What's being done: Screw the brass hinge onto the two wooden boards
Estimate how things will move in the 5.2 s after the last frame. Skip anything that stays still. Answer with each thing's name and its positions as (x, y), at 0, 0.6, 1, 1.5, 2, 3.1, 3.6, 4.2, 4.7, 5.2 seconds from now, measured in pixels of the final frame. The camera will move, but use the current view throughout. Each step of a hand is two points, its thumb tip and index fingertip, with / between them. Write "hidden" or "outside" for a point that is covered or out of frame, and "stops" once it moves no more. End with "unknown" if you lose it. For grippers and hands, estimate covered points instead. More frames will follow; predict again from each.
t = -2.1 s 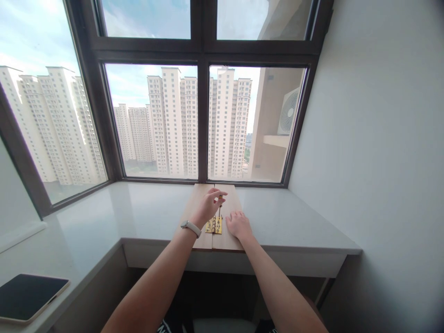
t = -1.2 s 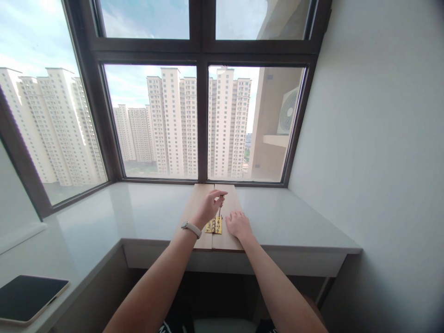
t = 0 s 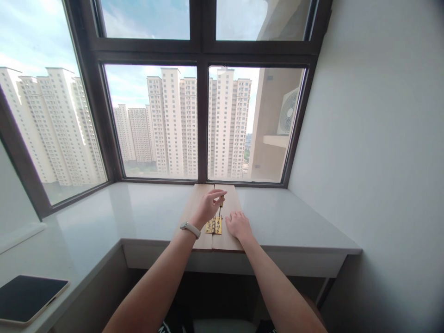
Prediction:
yellow and black screwdriver: (221, 207) (221, 207) (221, 206) (220, 207) (220, 206) (222, 204) (222, 206) (223, 201) (240, 203) (236, 212)
left hand: (225, 199)/(228, 193) (223, 199)/(229, 193) (224, 199)/(229, 194) (225, 199)/(229, 193) (225, 201)/(229, 195) (229, 205)/(226, 206) (218, 217)/(221, 214) (223, 211)/(221, 214) (204, 205)/(202, 202) (189, 211)/(186, 208)
right hand: (227, 217)/(230, 216) (227, 217)/(231, 216) (227, 216)/(231, 217) (227, 216)/(231, 216) (227, 217)/(231, 216) (225, 193)/(228, 198) (225, 198)/(223, 199) (232, 196)/(224, 196) (249, 201)/(249, 201) (245, 212)/(248, 213)

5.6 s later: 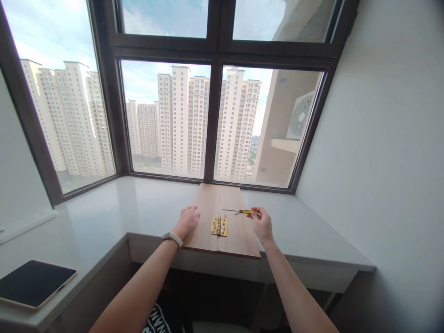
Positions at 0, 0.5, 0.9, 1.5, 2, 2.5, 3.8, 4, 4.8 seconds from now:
yellow and black screwdriver: (241, 211) (227, 210) (224, 209) (216, 204) stops
left hand: (199, 213)/(198, 209) (204, 219)/(205, 218) stops
right hand: (252, 210)/(251, 210) (235, 206)/(232, 205) (230, 202)/(227, 203) (217, 195)/(218, 196) (215, 196)/(216, 193) (212, 195)/(219, 195) (213, 198)/(218, 198) (214, 201)/(217, 199) (215, 202)/(216, 200)

